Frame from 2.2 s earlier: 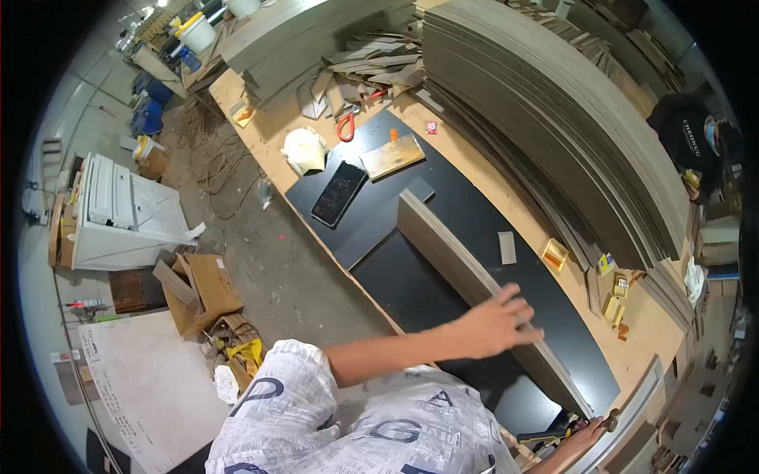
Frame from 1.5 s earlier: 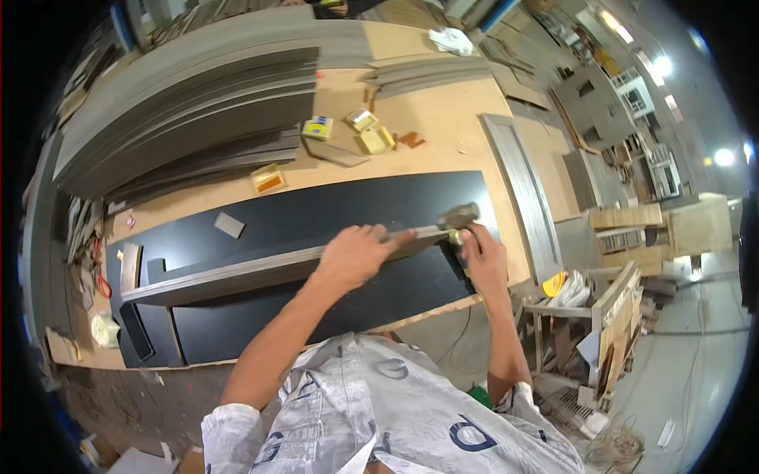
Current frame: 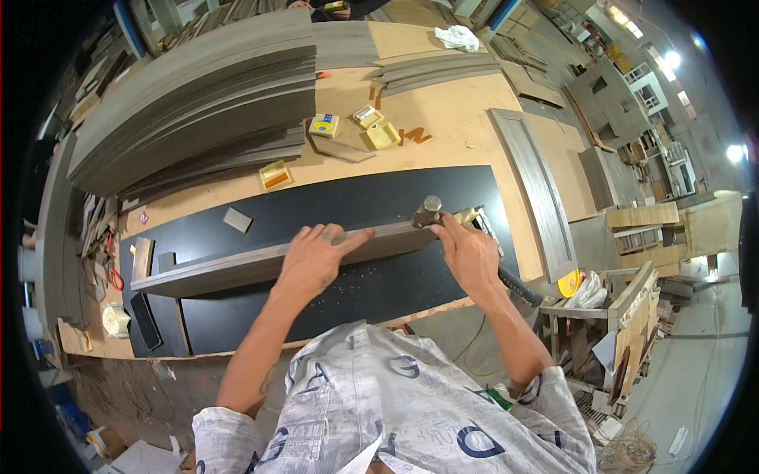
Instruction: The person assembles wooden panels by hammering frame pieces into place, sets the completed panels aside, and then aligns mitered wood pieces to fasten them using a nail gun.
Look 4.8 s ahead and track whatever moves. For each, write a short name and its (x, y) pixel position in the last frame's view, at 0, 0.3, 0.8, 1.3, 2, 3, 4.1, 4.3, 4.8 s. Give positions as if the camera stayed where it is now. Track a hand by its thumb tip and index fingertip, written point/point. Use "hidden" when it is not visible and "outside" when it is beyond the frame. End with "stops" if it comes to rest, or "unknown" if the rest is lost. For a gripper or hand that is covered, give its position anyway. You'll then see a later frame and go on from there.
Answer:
grey-brown framed wooden panel: (279, 263) (268, 263) (284, 260) (289, 254) (280, 265) (231, 283) (292, 303) (298, 299) (291, 301)
hammer with black and yellow handle: (463, 249) (449, 248) (467, 246) (470, 245) (391, 261) (325, 267) (362, 331) (426, 344) (429, 291)
left hand: (332, 251)/(368, 231) (312, 254)/(342, 235) (312, 256)/(344, 236) (310, 253)/(342, 234) (258, 272)/(285, 254) (166, 281)/(148, 274) (185, 322)/(190, 315) (179, 315)/(181, 314) (177, 311)/(175, 310)
right hand: (439, 228)/(446, 216) (420, 231)/(427, 218) (443, 227)/(450, 216) (450, 222)/(457, 209) (366, 246)/(370, 233) (306, 260)/(316, 248) (352, 319)/(360, 318) (417, 307)/(420, 309) (436, 260)/(436, 258)

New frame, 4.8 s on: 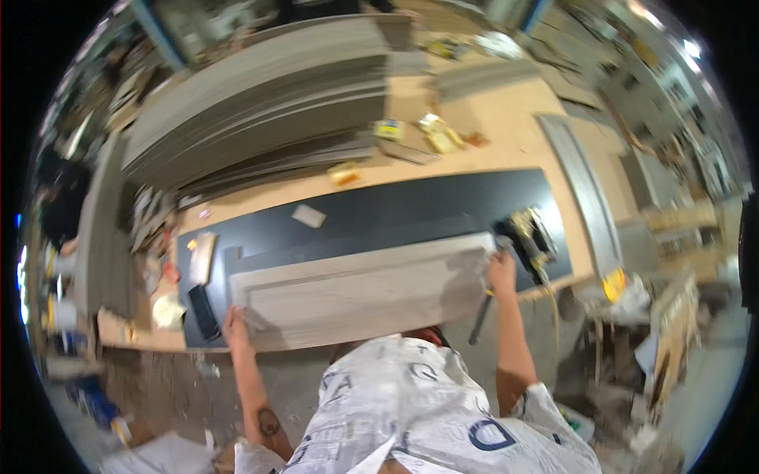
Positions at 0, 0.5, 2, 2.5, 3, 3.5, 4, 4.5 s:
grey-brown framed wooden panel: (362, 294) (375, 284) (323, 299) (332, 295) (340, 295) (339, 305) (342, 284) (352, 294)
hammer with black and yellow handle: (491, 288) (525, 289) (274, 303) (288, 303) (283, 302) (344, 305) (372, 299) (352, 322)
left hand: (239, 302)/(236, 302) (231, 298)/(233, 288) (232, 290)/(244, 288) (232, 288)/(240, 282) (254, 302)/(236, 290) (276, 319)/(265, 303) (259, 310)/(261, 293) (261, 330)/(281, 311)
right hand: (498, 257)/(498, 256) (546, 261)/(544, 252) (252, 301)/(250, 288) (265, 298)/(262, 285) (259, 299)/(259, 283) (318, 297)/(320, 285) (351, 288)/(358, 280) (331, 314)/(328, 295)

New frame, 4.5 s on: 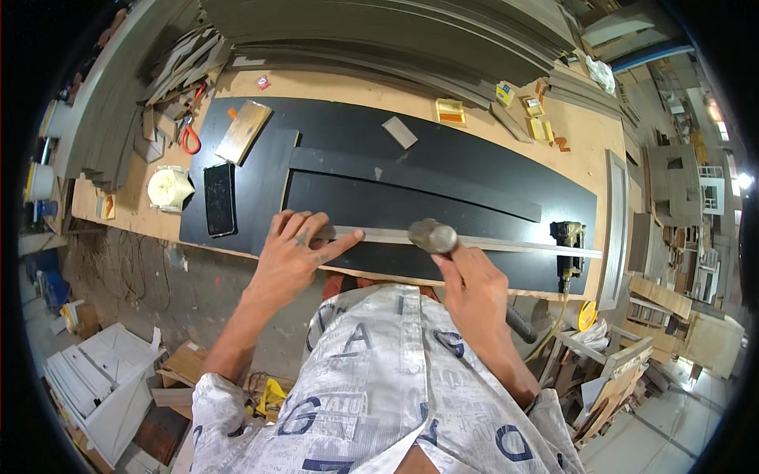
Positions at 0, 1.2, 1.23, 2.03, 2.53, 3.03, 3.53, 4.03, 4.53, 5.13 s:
grey-brown framed wooden panel: (460, 243) (479, 242) (483, 240) (502, 242) (440, 243) (432, 236) (398, 222) (377, 210) stops
hammer with black and yellow handle: (466, 275) (504, 274) (507, 275) (573, 279) (576, 277) (571, 265) hidden hidden hidden hidden
left hand: (317, 250)/(362, 234) (377, 251)/(412, 234) (380, 251)/(413, 234) (498, 252)/(527, 243) (502, 262)/(531, 245) (494, 250)/(518, 237) (481, 250)/(503, 238) (475, 233)/(505, 229) (478, 235)/(496, 232) (479, 235)/(498, 232)
right hand: (440, 259)/(446, 236) (473, 264)/(478, 240) (476, 264)/(480, 241) (562, 260)/(568, 247) (568, 269)/(566, 261) (567, 260)/(567, 259) (548, 252)/(553, 255) (531, 221)/(536, 221) (534, 221)/(539, 225) (533, 228)/(537, 228)

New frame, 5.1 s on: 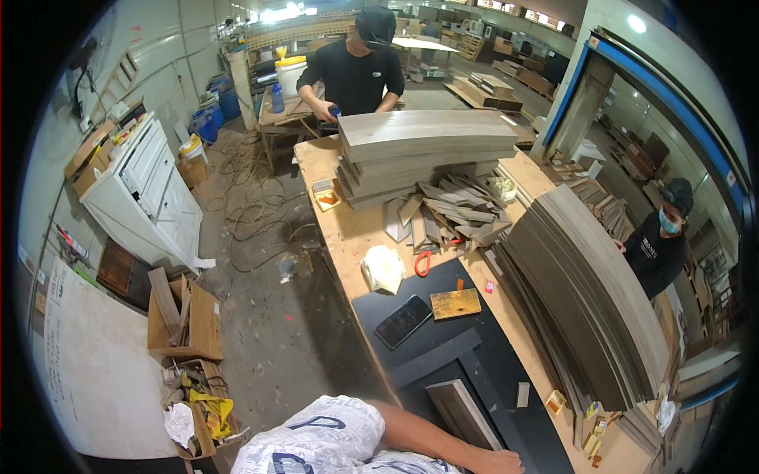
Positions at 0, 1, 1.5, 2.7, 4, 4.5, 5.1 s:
grey-brown framed wooden panel: (471, 423) (470, 427) (467, 425) (466, 426) (481, 440) stops
left hand: outside outside outside outside (486, 470)/outside stops

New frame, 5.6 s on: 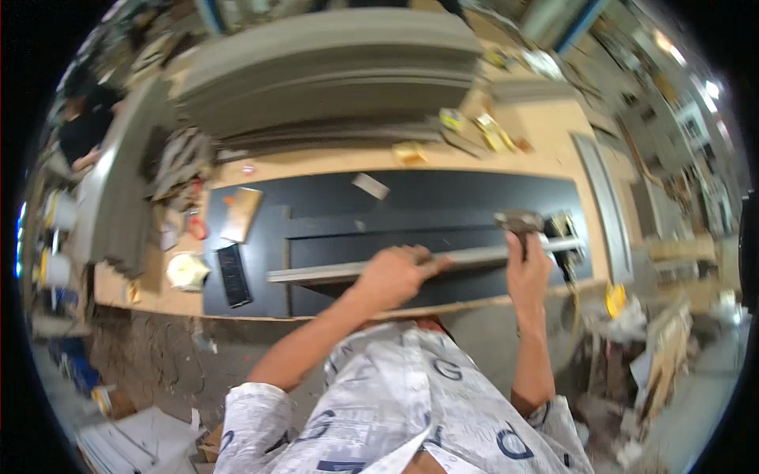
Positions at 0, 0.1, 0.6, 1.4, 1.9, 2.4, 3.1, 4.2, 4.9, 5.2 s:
grey-brown framed wooden panel: (427, 263) (429, 262) (429, 269) (463, 261) (430, 262) (453, 264) (478, 260) (486, 260) (476, 258) (430, 262)
hammer with black and yellow handle: (524, 251) (525, 266) (516, 288) (568, 282) (561, 275) (581, 258) (584, 278) (600, 274) (605, 249) hidden
left hand: (422, 274)/(448, 259) (423, 271)/(450, 259) (420, 275)/(452, 259) (468, 270)/(502, 254) (470, 273)/(503, 252) (498, 269)/(523, 253) (505, 264)/(533, 249) (512, 262)/(543, 246) (557, 254)/(577, 242) (552, 260)/(572, 242)
right hand: (513, 234)/(518, 234) (510, 250)/(517, 253) (496, 268)/(503, 268) (554, 262)/(558, 260) (549, 260)/(550, 256) (569, 249)/(572, 251) (566, 258)/(572, 260) (582, 254)/(586, 258) (594, 223)/(594, 223) (575, 231)/(564, 225)

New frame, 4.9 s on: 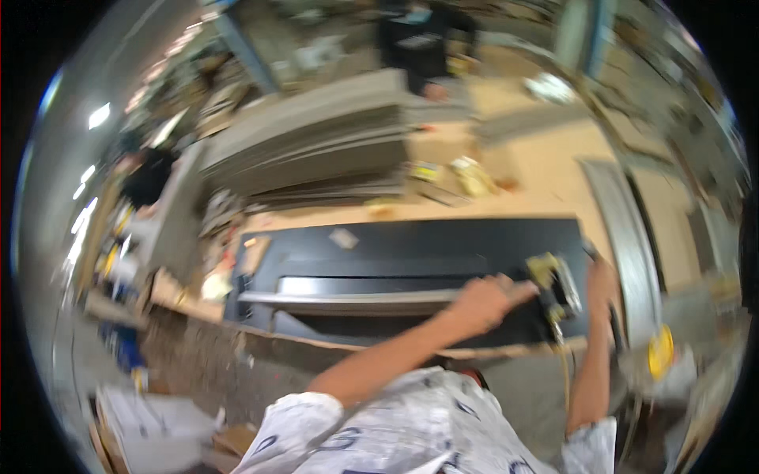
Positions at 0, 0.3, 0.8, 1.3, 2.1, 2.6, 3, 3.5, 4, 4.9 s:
grey-brown framed wooden panel: (391, 303) (380, 307) (387, 302) (351, 301) (388, 297) (391, 331) (393, 323) (385, 319) (380, 307) (390, 314)
hammer with black and yellow handle: (605, 292) hidden hidden hidden hidden (579, 293) stops
left hand: (503, 302)/(532, 287) (510, 309)/(537, 287) (354, 280)/(348, 273) (271, 292)/(270, 295) (291, 305)/(281, 299) (289, 323)/(279, 326) (298, 339)/(290, 343) (289, 345)/(297, 342) (283, 333)/(287, 333) (261, 313)/(256, 315)
right hand: (588, 260)/(592, 260) (550, 273)/(542, 267) (531, 274)/(539, 265) (502, 248)/(510, 238) (553, 288)/(558, 278) (527, 321)/(545, 322) (518, 347)/(528, 353) (526, 338)/(540, 348) (523, 332)/(542, 343) (527, 330)/(538, 338)

